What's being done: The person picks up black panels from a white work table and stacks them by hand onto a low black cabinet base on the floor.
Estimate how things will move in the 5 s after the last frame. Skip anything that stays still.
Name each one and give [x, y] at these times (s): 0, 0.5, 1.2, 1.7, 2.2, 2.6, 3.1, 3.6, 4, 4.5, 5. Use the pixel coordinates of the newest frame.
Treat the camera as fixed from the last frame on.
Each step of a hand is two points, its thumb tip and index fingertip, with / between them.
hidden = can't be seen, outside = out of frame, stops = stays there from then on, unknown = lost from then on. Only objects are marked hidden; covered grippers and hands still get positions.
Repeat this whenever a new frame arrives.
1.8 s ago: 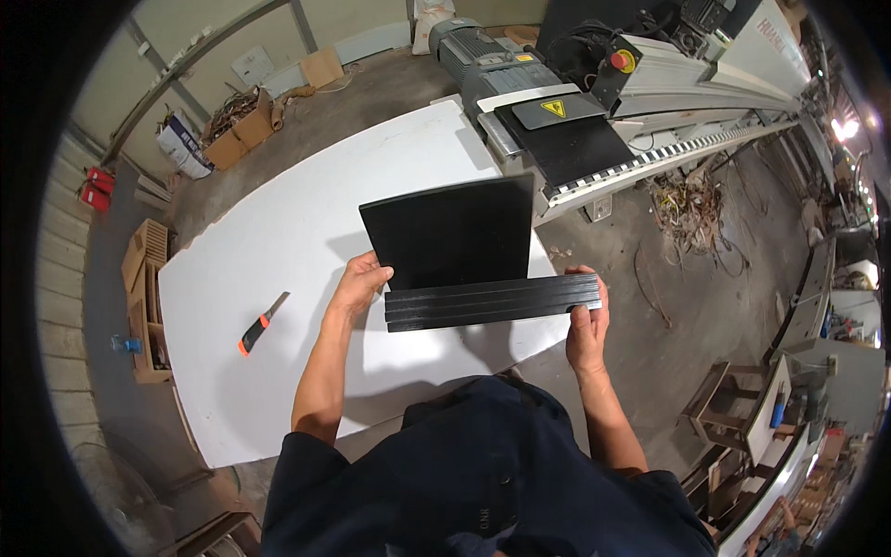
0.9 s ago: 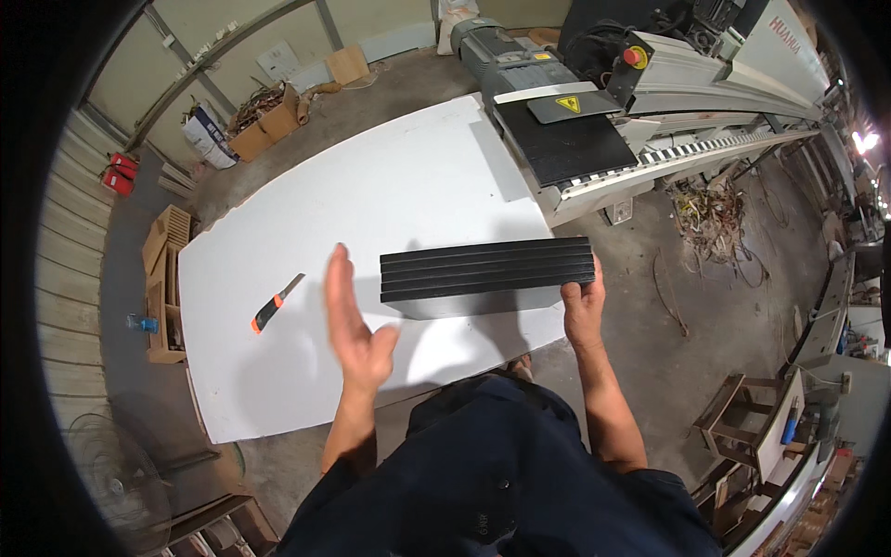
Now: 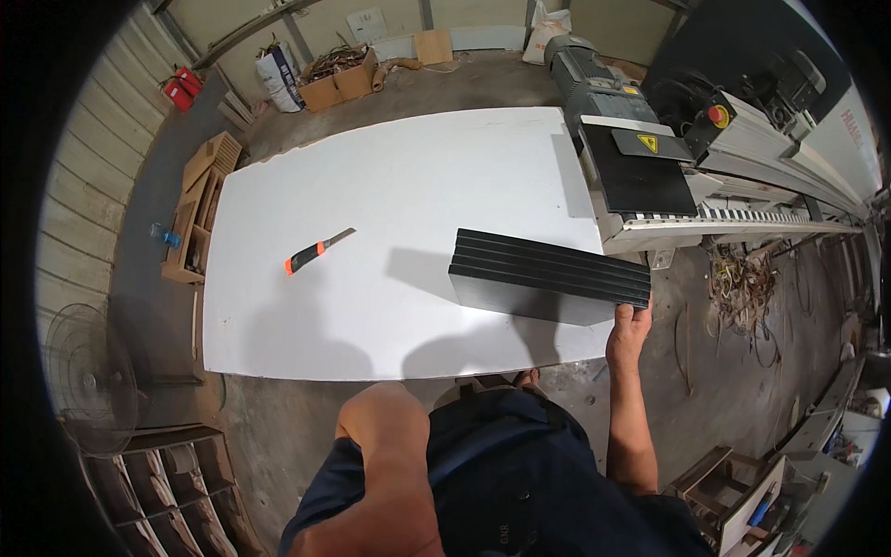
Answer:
stack of black panels: [548, 276] [547, 272] [541, 277] [508, 280] [579, 374] [559, 519] outside outside outside outside outside
right hand: [620, 303]/[632, 276] [620, 304]/[623, 288] [600, 313]/[624, 284] [573, 324]/[604, 280] [579, 436]/[607, 427] [524, 548]/[523, 544] outside outside outside outside outside

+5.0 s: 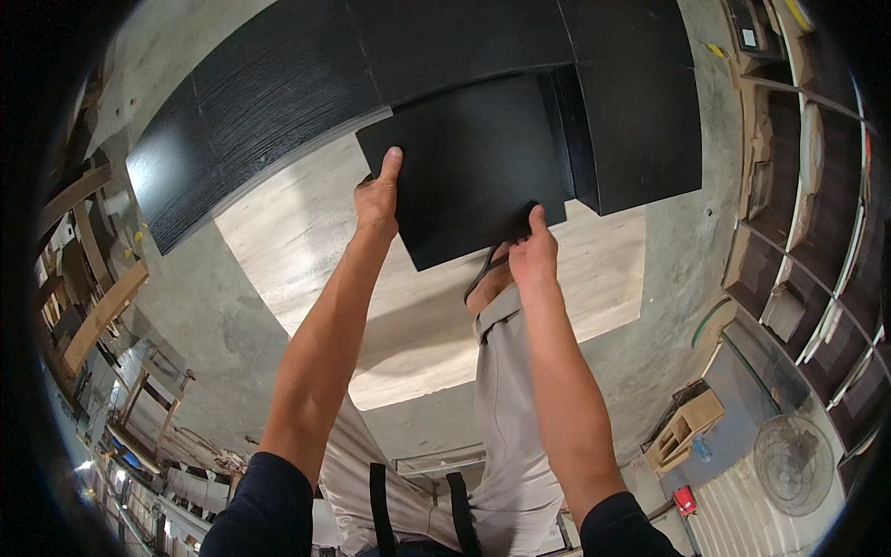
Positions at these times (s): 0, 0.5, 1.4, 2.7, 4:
stack of black panels: [466, 170] [488, 157] [481, 151] [481, 152] [507, 278]
left hand: [396, 152]/[390, 170] [434, 141]/[419, 157] [425, 128]/[409, 140] [386, 230]/[419, 225] [264, 287]/[264, 296]
right hand: [539, 208]/[523, 209] [561, 200]/[543, 198] [556, 199]/[531, 194] [538, 199]/[514, 191] [330, 483]/[328, 480]

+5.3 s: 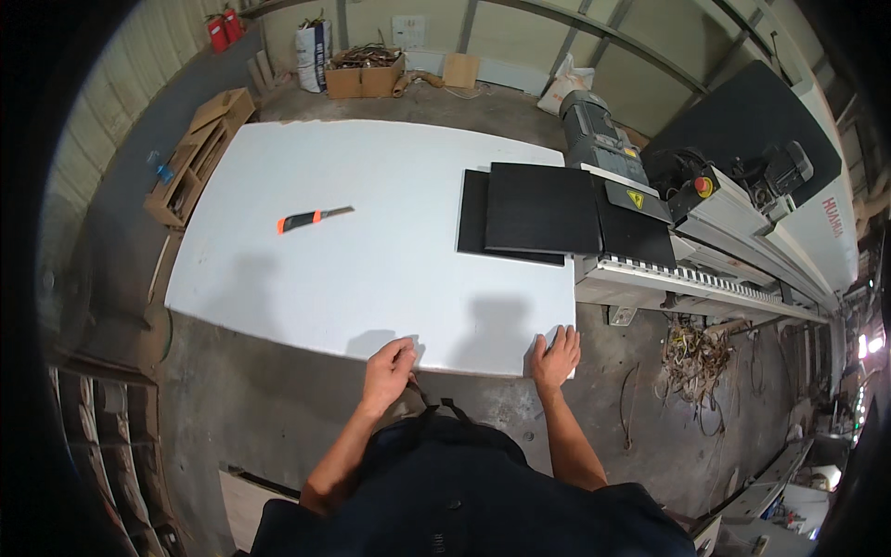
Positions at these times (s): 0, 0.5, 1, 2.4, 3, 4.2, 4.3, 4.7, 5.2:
stack of black panels: [508, 220] [508, 220] [508, 220] [505, 259] [504, 249] stops
black panel: [635, 230] [635, 230] [605, 214] [509, 255] [506, 248] [500, 250] [501, 250] [497, 255] [490, 248]
left hand: [414, 352]/[412, 342] [543, 250]/[530, 235] [546, 235]/[543, 240] [443, 315]/[446, 267] [441, 300]/[440, 262] [438, 301]/[439, 265] [438, 300]/[440, 264] [435, 305]/[435, 270] [463, 290]/[450, 257]
right hand: [541, 337]/[564, 327] [536, 345]/[558, 333] [541, 345]/[557, 333] [540, 330]/[555, 288] [543, 314]/[554, 278] [545, 314]/[551, 283] [546, 314]/[551, 283] [544, 318]/[549, 286] [590, 249]/[571, 254]

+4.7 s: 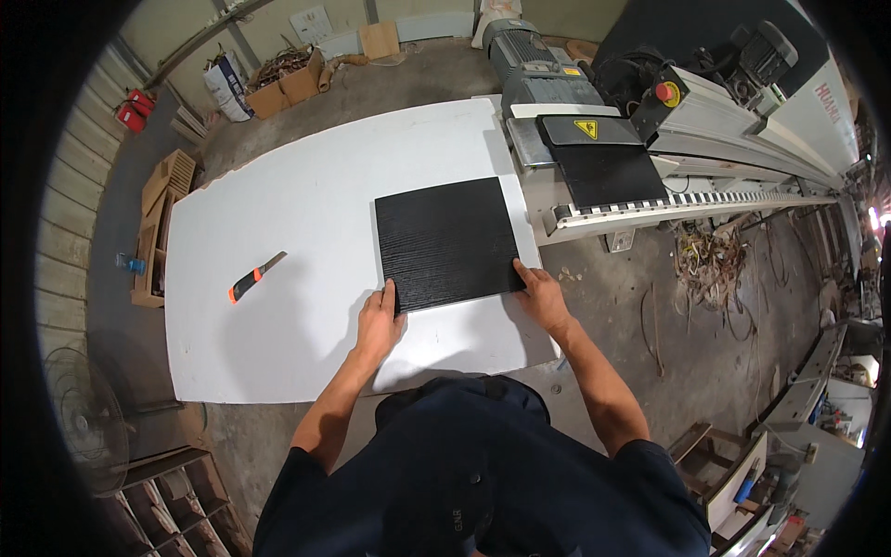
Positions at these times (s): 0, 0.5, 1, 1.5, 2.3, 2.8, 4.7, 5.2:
stack of black panels: [448, 244] [438, 244] [438, 244] [438, 244] [448, 244] [441, 243] [441, 243] [431, 257]
black panel: [607, 170] [607, 170] [516, 217] [449, 256] [441, 247] [431, 244] [441, 243] [432, 257]
left hand: [400, 317]/[388, 283] [416, 303]/[392, 271] [482, 254]/[482, 244] [401, 275]/[405, 266] [402, 315]/[386, 276] [404, 316]/[387, 280] [398, 294]/[392, 278] [381, 309]/[375, 291]
right hand: [521, 295]/[517, 260] [552, 206]/[533, 217] [498, 274]/[487, 279] [533, 282]/[530, 284] [520, 297]/[527, 269] [522, 295]/[525, 269] [523, 267]/[523, 272] [515, 276]/[512, 278]

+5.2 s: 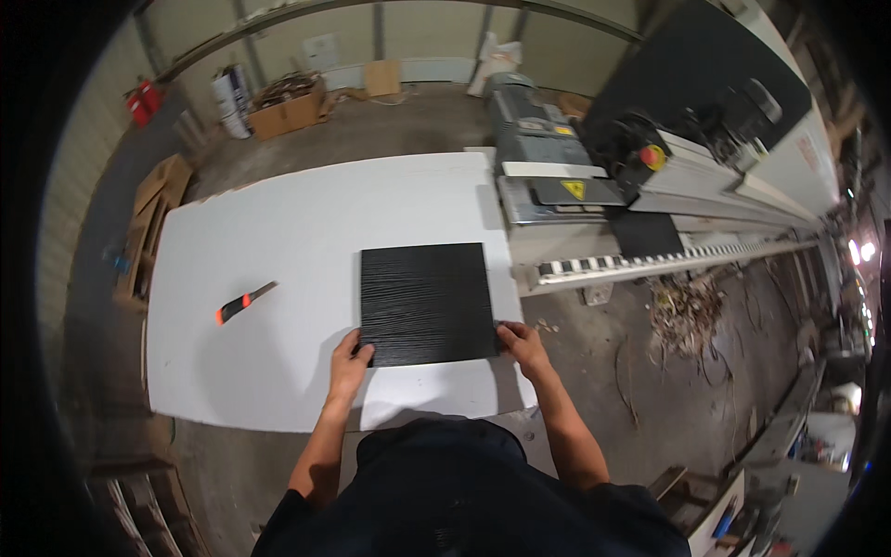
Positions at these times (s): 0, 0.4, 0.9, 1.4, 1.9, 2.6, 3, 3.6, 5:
stack of black panels: [426, 304] [436, 305] [436, 305] [436, 305] [436, 305] [434, 306] [479, 383] [492, 387] [442, 335]
black panel: [645, 233] [645, 233] [617, 245] [583, 288] [459, 332] [391, 337] [434, 396] [441, 451] hidden
left hand: [371, 348]/[365, 329] [356, 338]/[344, 321] [446, 326]/[441, 306] [505, 277]/[501, 272] [398, 320]/[403, 306] [398, 309]/[394, 310] [449, 376]/[431, 360] [460, 373]/[462, 337] [378, 353]/[358, 306]
right hand: [501, 328]/[499, 329] [582, 276]/[563, 287] [553, 260]/[553, 274] [529, 276]/[530, 282] [541, 318]/[536, 315] [496, 303]/[501, 317] [544, 392]/[543, 402] [547, 404]/[554, 395] [505, 363]/[517, 340]

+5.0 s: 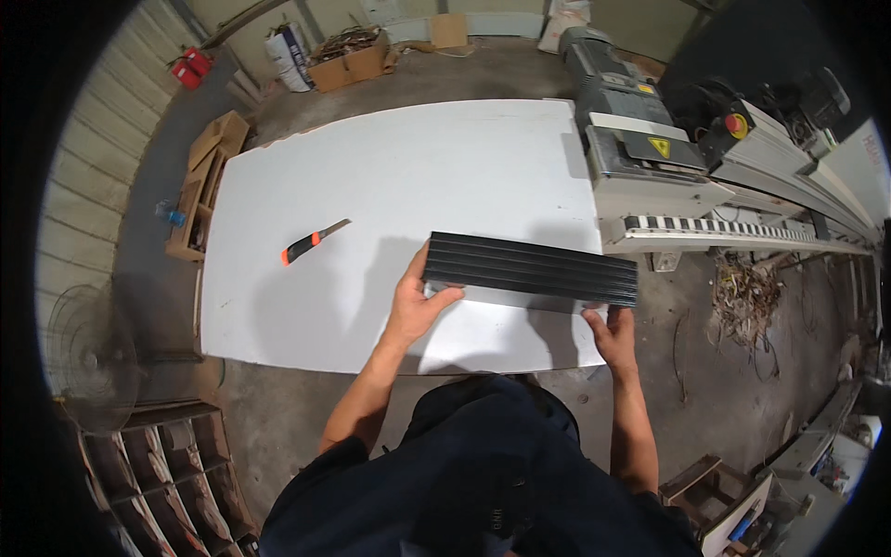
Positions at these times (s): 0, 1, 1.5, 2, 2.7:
stack of black panels: [529, 274] [554, 379] [437, 551] outside outside
left hand: [458, 293]/[439, 244] [483, 340]/[499, 295] [481, 506]/[493, 499] outside outside
right hand: [584, 311]/[596, 288] [556, 420]/[586, 405] [421, 538]/[432, 534] [342, 556]/[350, 552] outside

